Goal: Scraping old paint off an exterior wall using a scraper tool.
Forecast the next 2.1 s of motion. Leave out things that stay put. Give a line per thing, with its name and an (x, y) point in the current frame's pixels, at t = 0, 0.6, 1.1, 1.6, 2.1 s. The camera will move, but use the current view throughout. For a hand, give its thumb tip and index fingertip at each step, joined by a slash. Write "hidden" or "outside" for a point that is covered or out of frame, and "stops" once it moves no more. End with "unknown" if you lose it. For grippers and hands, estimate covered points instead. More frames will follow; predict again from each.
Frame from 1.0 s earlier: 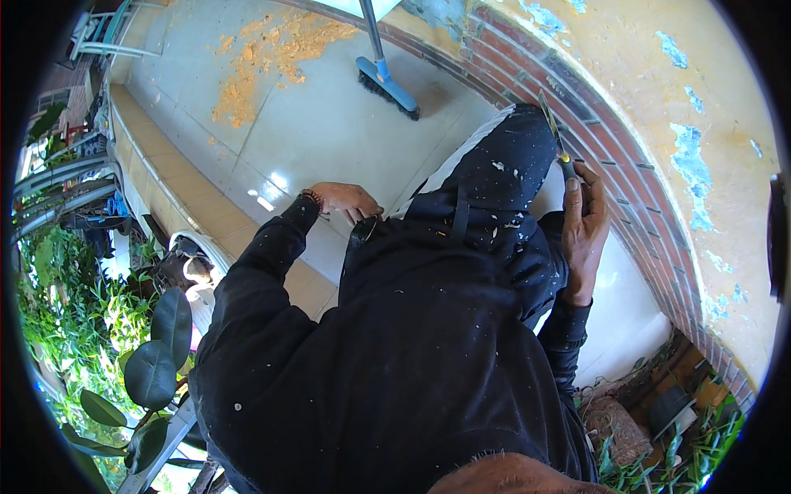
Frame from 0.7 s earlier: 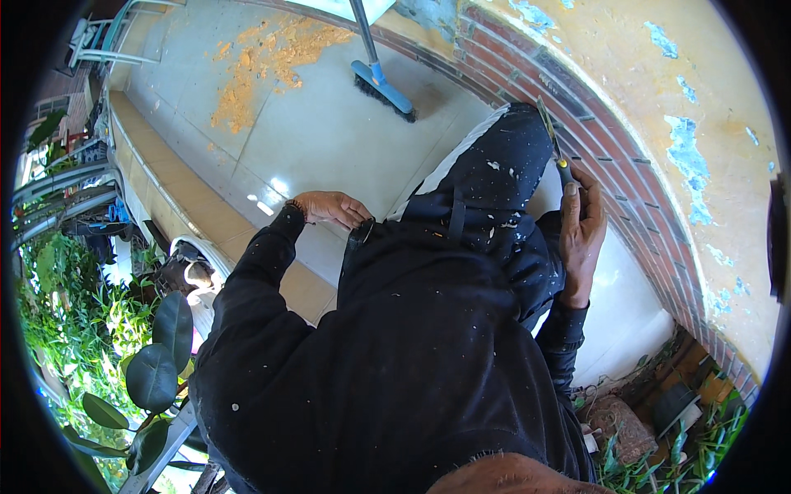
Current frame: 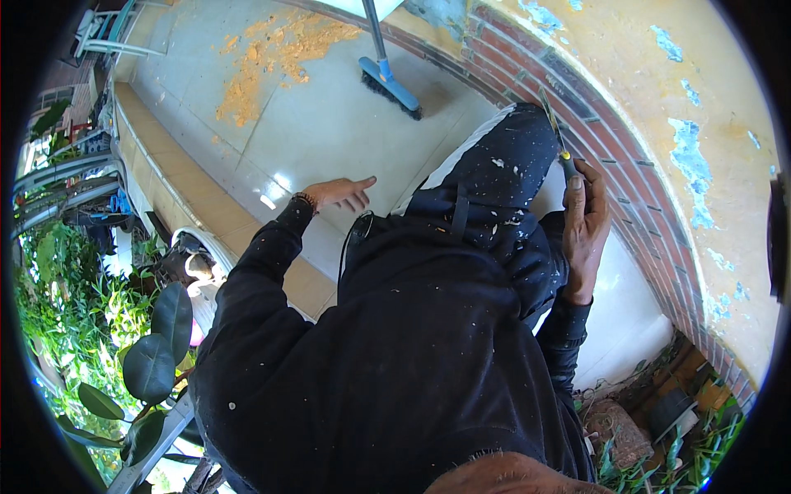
metal paint scraper with black and yellow handle: (564, 152) (576, 79) (553, 51) (562, 62) (535, 45)
left hand: (374, 182)/(362, 204) (568, 59)/(590, 82) (561, 52)/(576, 71) (566, 53)/(580, 74) (544, 49)/(555, 64)
right hand: (577, 177)/(574, 163) (591, 107)/(592, 75) (575, 77)/(571, 60) (577, 89)/(573, 72) (559, 74)/(553, 60)

